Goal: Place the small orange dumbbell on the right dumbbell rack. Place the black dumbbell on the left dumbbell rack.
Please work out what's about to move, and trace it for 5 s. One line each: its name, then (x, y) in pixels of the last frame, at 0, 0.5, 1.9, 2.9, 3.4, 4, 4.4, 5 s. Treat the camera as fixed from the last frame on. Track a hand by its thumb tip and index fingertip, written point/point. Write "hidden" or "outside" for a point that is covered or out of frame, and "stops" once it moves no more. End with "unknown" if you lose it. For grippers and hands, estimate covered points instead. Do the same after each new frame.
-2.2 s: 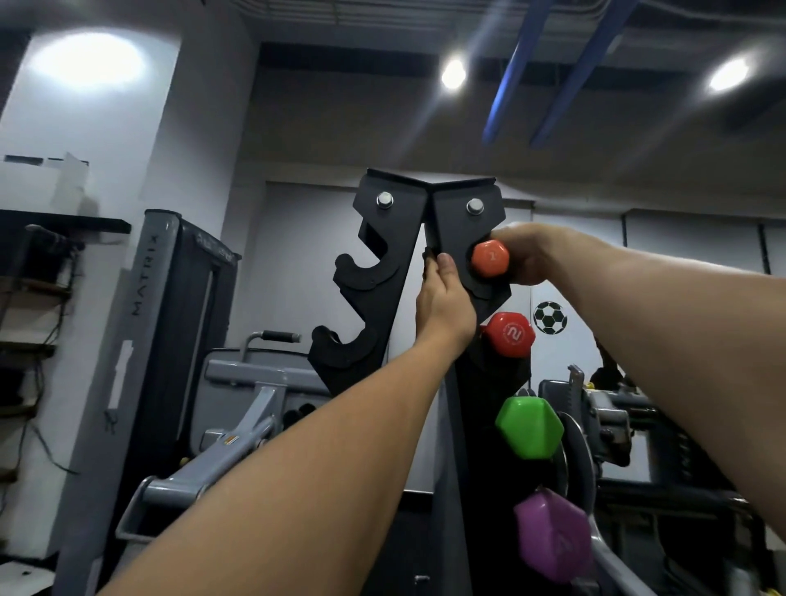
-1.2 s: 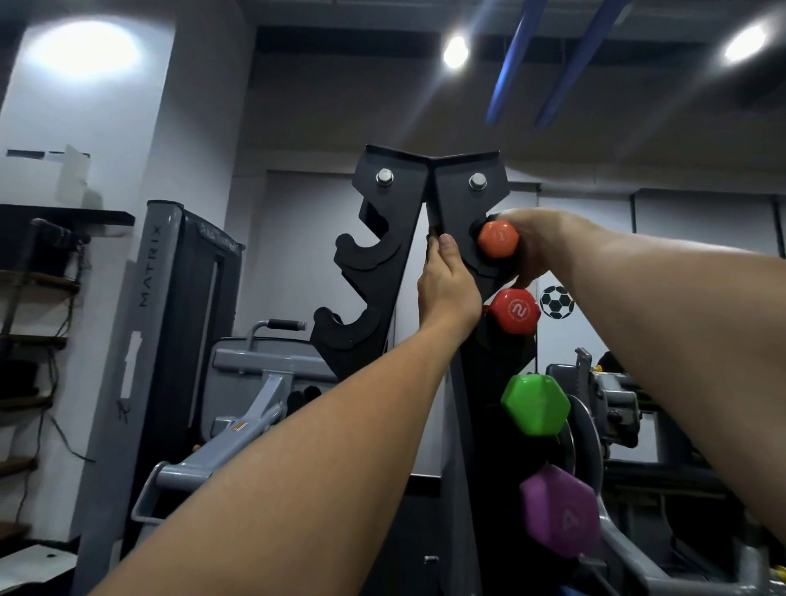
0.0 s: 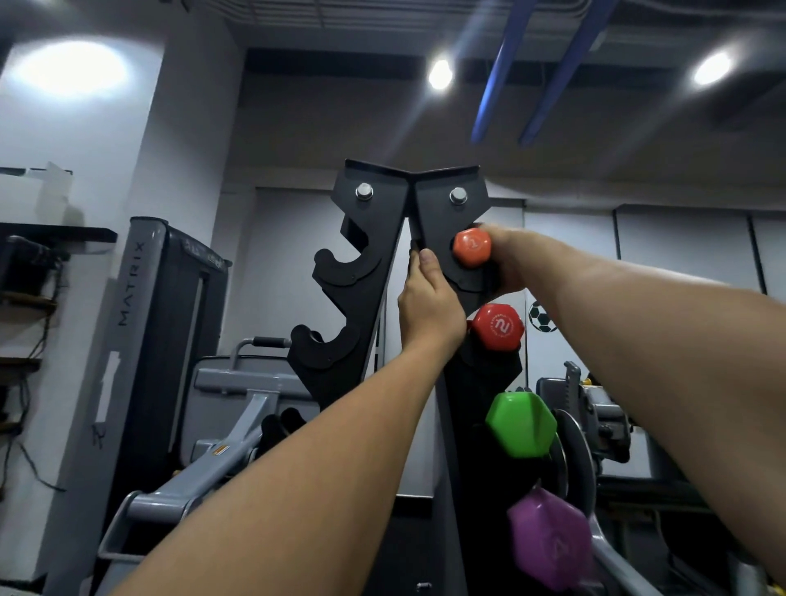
left hand: (424, 255)/(417, 251) (426, 252)/(416, 249) outside unknown
right hand: (443, 252)/(439, 267) (478, 231)/(461, 260) outside unknown

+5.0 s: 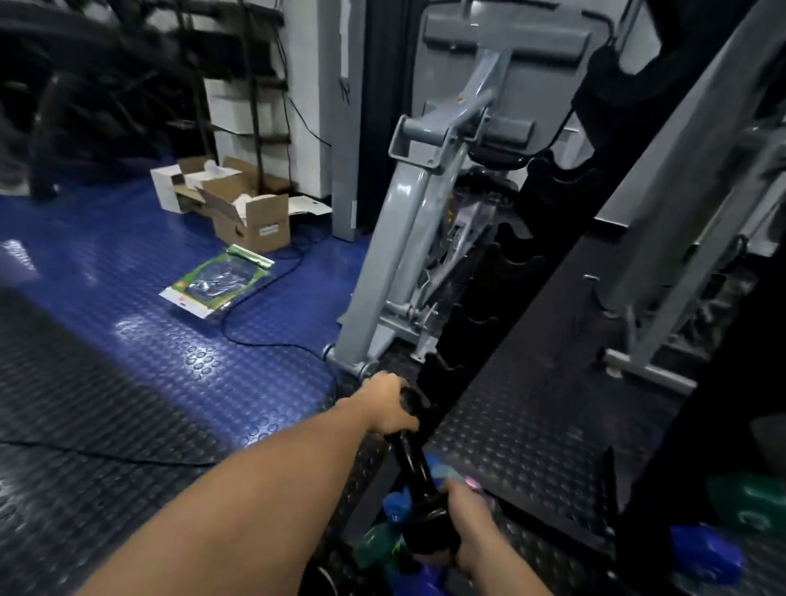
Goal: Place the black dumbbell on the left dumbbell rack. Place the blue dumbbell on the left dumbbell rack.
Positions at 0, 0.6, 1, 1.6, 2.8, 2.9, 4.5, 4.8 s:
black dumbbell: (416, 471) (383, 434) (409, 426) (408, 428) (394, 441) stops
dark blue dumbbell: (424, 580) (424, 580) (424, 580) (424, 580) (424, 580) (437, 553) (437, 544) (414, 487)
left hand: (422, 431)/(408, 406) (403, 389)/(386, 386) (428, 369)/(423, 378) (423, 357)/(434, 377) (494, 528)/(473, 504) (490, 528)/(474, 500) (482, 512)/(464, 482) (442, 436)/(425, 420)
right hand: (437, 488)/(424, 503) (390, 445)/(379, 452) unknown

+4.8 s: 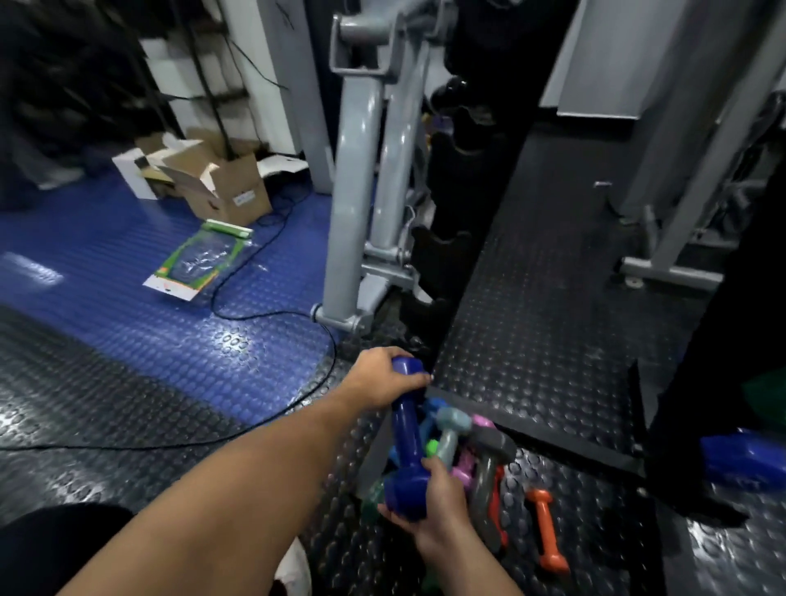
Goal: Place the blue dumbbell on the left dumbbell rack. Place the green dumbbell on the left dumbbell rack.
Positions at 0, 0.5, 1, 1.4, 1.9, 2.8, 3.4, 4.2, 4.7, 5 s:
dark blue dumbbell: (408, 436) (374, 333) (403, 321) (409, 339) (408, 344) (402, 352) stops
dark green dumbbell: (375, 501) (375, 501) (375, 501) (375, 501) (375, 501) (375, 501) (420, 543) (417, 541) (388, 485) (381, 390)
left hand: (429, 379)/(412, 365) (371, 275)/(377, 275) (415, 275)/(416, 282) (425, 273)/(436, 284) (419, 280)/(426, 299) (400, 449)/(393, 455) (419, 495)/(397, 478) (404, 506)/(392, 477) (375, 453)/(366, 437) (368, 352)/(355, 326)
right hand: (414, 462)/(406, 468) (367, 368)/(369, 371) (394, 334)/(388, 332) (418, 349)/(397, 353) (421, 351)/(402, 362) (455, 550)/(438, 554) (465, 559)/(456, 565) (438, 549)/(449, 561) (411, 496)/(420, 501) (404, 408)/(408, 412)

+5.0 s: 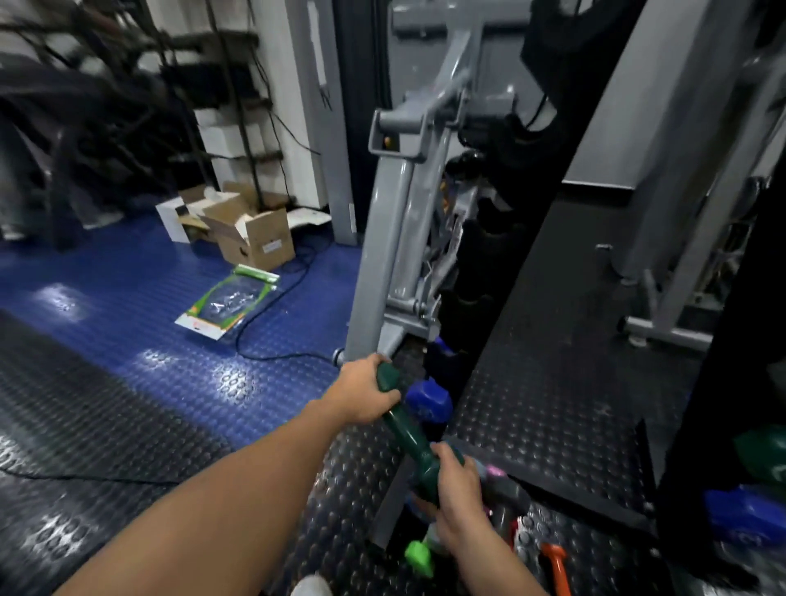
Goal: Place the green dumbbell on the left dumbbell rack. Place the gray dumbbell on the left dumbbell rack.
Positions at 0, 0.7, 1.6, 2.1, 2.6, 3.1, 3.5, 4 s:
dark green dumbbell: (408, 430) (425, 324) (445, 347) (441, 351) (437, 354) (445, 352) (437, 356) (437, 356)
gray dumbbell: (505, 506) (505, 506) (505, 506) (505, 506) (505, 506) (505, 506) (505, 506) (505, 526)
left hand: (399, 394)/(386, 370) (425, 275)/(432, 282) (446, 280)/(450, 281) unknown
right hand: (429, 448)/(432, 452) (421, 333)/(413, 341) (461, 338)/(441, 334) unknown

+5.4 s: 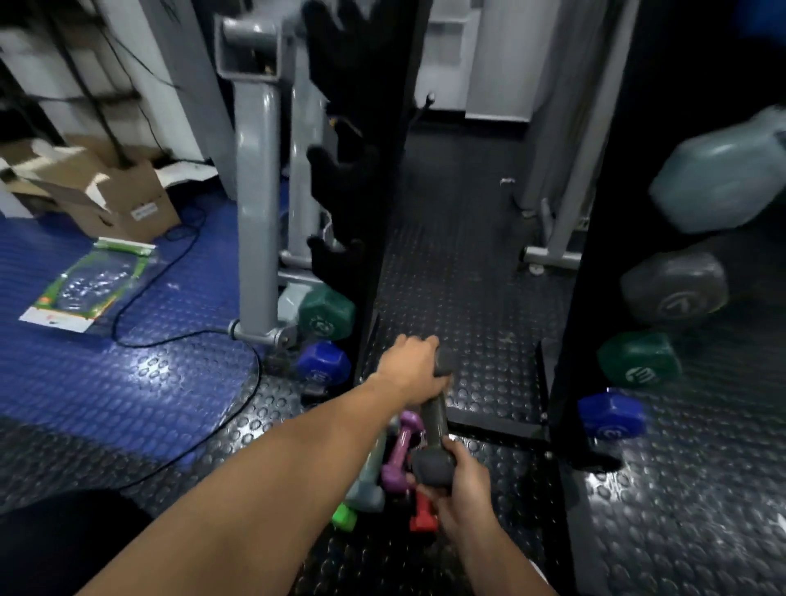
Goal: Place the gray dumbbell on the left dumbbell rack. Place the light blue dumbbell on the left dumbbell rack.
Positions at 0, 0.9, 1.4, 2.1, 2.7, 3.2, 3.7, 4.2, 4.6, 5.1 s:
gray dumbbell: (434, 424) (278, 270) (290, 211) (334, 247) (323, 251) (335, 248) (326, 245) stops
light blue dumbbell: (370, 477) (370, 477) (370, 477) (370, 477) (370, 477) (370, 477) (370, 477) (370, 477) (376, 456) (375, 455)
left hand: (450, 376)/(433, 348) (292, 210)/(257, 201) (300, 138)/(299, 159) (331, 129)/(355, 162) (309, 135)/(351, 165) (328, 191)/(318, 208) (312, 369)/(306, 390) (400, 405)/(404, 397) (400, 420)/(392, 413) (395, 435)/(393, 416)
right hand: (438, 443)/(431, 446) (276, 305)/(299, 314) (278, 222)/(279, 230) (324, 216)/(315, 235) (323, 216)/(323, 252) (342, 215)/(349, 246) (385, 307)/(379, 316) (396, 432)/(389, 440) (380, 466)/(381, 471) (363, 477)/(364, 483)

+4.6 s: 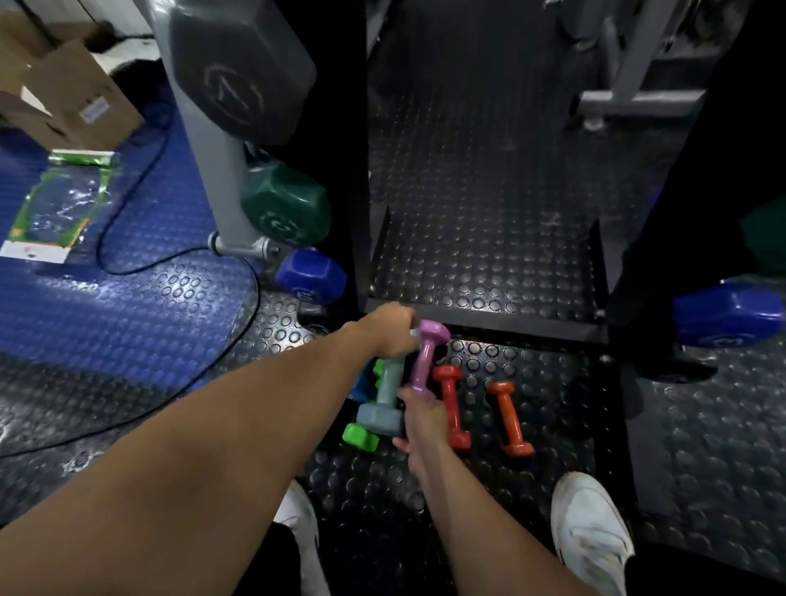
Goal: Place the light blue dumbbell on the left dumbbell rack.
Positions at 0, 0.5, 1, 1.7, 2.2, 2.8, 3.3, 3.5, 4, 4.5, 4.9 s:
light blue dumbbell: (388, 387) (388, 382) (422, 346) (368, 166) hidden outside outside outside outside outside outside
left hand: (418, 337)/(409, 328) (415, 351)/(412, 329) (440, 304)/(435, 281) outside outside outside outside outside outside outside unknown
right hand: (398, 390)/(401, 392) (381, 400)/(383, 404) (416, 373)/(426, 380) (378, 239)/(442, 247) unknown

